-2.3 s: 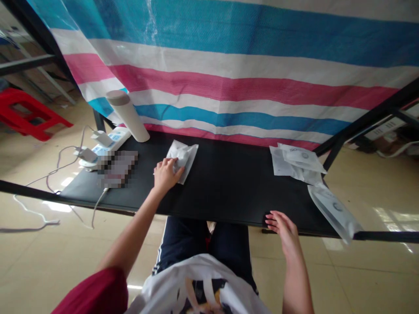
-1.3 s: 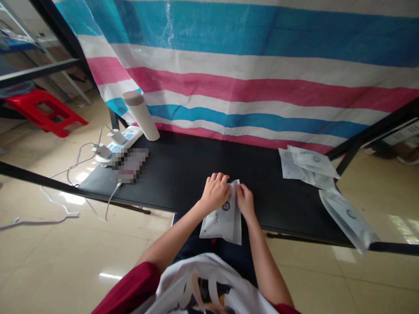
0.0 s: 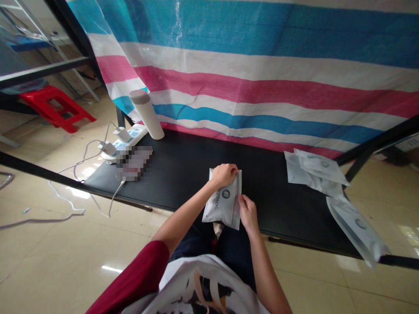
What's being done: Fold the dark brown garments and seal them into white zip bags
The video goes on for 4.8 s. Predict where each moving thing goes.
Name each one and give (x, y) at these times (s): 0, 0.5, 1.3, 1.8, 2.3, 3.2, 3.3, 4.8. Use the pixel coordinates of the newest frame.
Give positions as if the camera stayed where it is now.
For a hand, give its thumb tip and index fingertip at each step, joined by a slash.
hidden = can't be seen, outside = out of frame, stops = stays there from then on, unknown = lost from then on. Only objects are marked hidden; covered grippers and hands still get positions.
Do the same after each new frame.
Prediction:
white zip bag: (224, 201) (228, 195) (228, 195) (229, 195) (230, 210) stops
dark brown garment: hidden hidden hidden (263, 197) (241, 190) (229, 186) (229, 186) (233, 184)
right hand: (238, 195)/(239, 206) (240, 216)/(236, 217) (233, 193)/(232, 190) (269, 194)/(266, 191) (254, 190)/(251, 187) (257, 197)/(252, 192) (257, 197)/(252, 189) (259, 186)/(251, 181)

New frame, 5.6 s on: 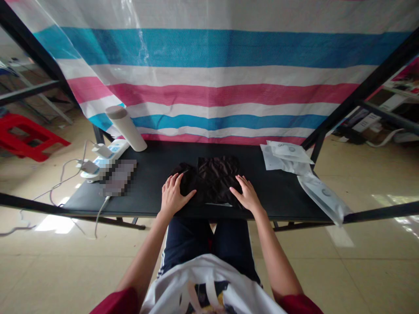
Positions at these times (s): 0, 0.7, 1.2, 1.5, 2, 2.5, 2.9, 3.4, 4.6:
dark brown garment: (211, 181) (209, 180) (208, 179) (210, 181) (209, 182) (205, 181) (207, 183) (208, 183) (216, 194)
left hand: (193, 189)/(183, 175) (195, 191)/(184, 176) (194, 191)/(184, 177) (193, 190)/(183, 178) (187, 187)/(180, 178) (175, 186)/(163, 179) (175, 186)/(172, 187) (177, 181)/(177, 177) (190, 221)/(201, 206)
right hand: (231, 188)/(235, 176) (233, 187)/(234, 179) (234, 187)/(234, 180) (235, 188)/(234, 181) (236, 187)/(235, 182) (236, 187)/(235, 183) (236, 187)/(235, 183) (237, 187)/(235, 183) (242, 224)/(234, 206)

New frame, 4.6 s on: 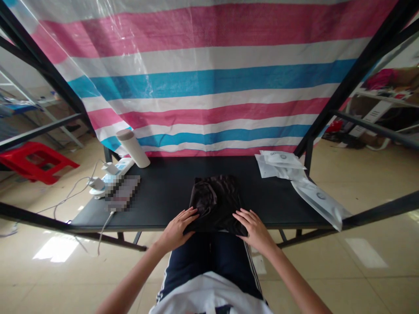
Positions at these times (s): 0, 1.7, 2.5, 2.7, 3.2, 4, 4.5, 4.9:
dark brown garment: (215, 203) (214, 194) (213, 199) (215, 200) (209, 197) (211, 196) stops
left hand: (190, 232)/(200, 216) (197, 191)/(196, 192) (190, 207)/(193, 205) (195, 210)/(195, 206) (194, 197)/(189, 202) (195, 194)/(191, 191) (206, 199)/(209, 188) (205, 192)/(200, 189)
right hand: (242, 233)/(232, 215) (234, 193)/(232, 189) (240, 197)/(237, 198) (243, 198)/(240, 200) (230, 197)/(232, 201) (227, 200)/(229, 200) stops

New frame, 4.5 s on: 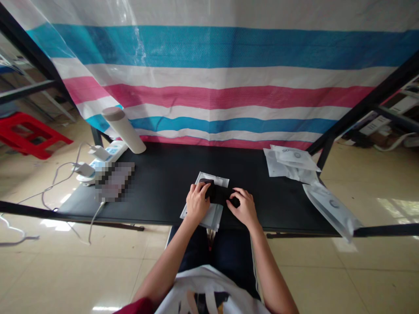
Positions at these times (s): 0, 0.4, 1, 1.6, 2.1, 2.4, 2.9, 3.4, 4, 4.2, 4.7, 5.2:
white zip bag: (208, 208) (208, 208) (208, 208) (202, 196) (202, 194) (201, 188) (209, 183) (206, 186) (204, 189) (209, 188) stops
dark brown garment: (217, 194) (215, 193) (228, 199) (226, 197) (238, 195) (227, 203) (222, 200) (222, 201) hidden hidden hidden hidden
left hand: (207, 197)/(211, 184) (207, 189)/(200, 184) (228, 205)/(232, 195) (211, 210)/(207, 206) (210, 211)/(209, 209) (209, 203)/(211, 205) (211, 199)/(213, 202) (216, 205)/(218, 207) (216, 205)/(219, 208) (219, 207)/(221, 209) (224, 210)/(225, 207) (223, 225)/(226, 208)
right hand: (229, 201)/(230, 200) (229, 200)/(230, 198) (237, 195)/(230, 195) (229, 199)/(230, 191) (240, 196)/(241, 185) (232, 200)/(226, 193) (218, 202)/(218, 192) (222, 187)/(221, 185) (214, 198)/(215, 192) (219, 190)/(218, 187) (216, 195)/(217, 191) (229, 205)/(232, 208)

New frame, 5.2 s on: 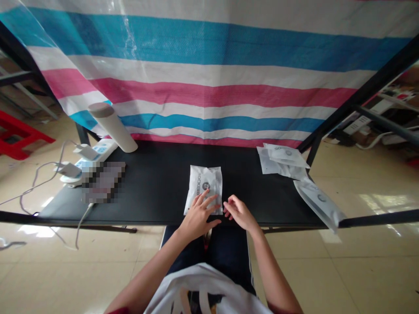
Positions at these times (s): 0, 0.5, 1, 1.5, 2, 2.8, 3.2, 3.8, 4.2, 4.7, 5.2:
white zip bag: (204, 189) (203, 188) (195, 192) (204, 200) (202, 201) (253, 203) (276, 197) (273, 199) stops
white zip bag: (318, 202) (318, 202) (318, 202) (318, 202) (318, 202) (318, 202) (318, 202) (318, 202) (322, 199) (298, 183) (194, 207)
left hand: (218, 222)/(222, 205) (213, 210)/(217, 208) (208, 210)/(212, 210) (220, 220)/(223, 222) (215, 228)/(213, 216) (251, 215)/(248, 191) (275, 209)/(265, 186) (163, 192)/(164, 191) (165, 193)/(166, 193) (165, 194)/(166, 194) (175, 182)/(177, 181)
right hand: (224, 203)/(227, 206) (218, 206)/(224, 207) (210, 196)/(218, 195) (216, 187)/(224, 190) (218, 176)/(220, 179) (217, 263)/(215, 260) (219, 264)/(214, 263) (347, 239)/(336, 238) (335, 220)/(335, 222) (331, 203)/(327, 204) (215, 183)/(215, 185)

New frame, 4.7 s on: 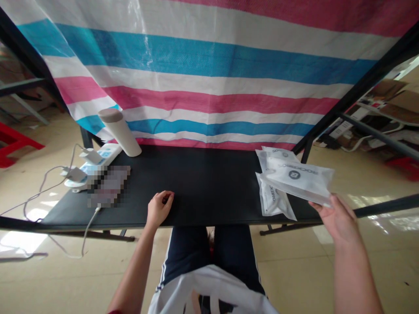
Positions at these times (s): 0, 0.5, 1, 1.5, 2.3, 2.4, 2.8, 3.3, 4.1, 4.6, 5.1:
white zip bag: (274, 199) (274, 199) (274, 199) (294, 193) stops
white zip bag: (299, 179) (204, 206) (206, 206) (204, 204) (207, 193) (205, 188) (208, 188) (210, 188) (212, 192) (216, 195) (216, 195)
dark brown garment: hidden hidden hidden hidden hidden hidden hidden hidden (234, 187) (225, 186) (212, 187)
left hand: (173, 195)/(174, 195) (184, 183)/(185, 183) (219, 180)/(221, 181) (219, 181)/(218, 184) (212, 167)/(211, 170) (212, 165)/(211, 167) (217, 166)/(215, 169) (214, 189)/(206, 174) (221, 199)/(218, 181) (206, 188)/(202, 175) (197, 191)/(184, 177)
right hand: (327, 196)/(323, 197) (222, 183)/(221, 186) (223, 179)/(223, 179) (259, 177)/(258, 174) (215, 180)/(217, 188) (215, 189)/(216, 198) (217, 206)/(217, 217) (220, 192)/(216, 195) (236, 186)/(233, 185) (233, 180)/(230, 187) (234, 184)/(231, 182)

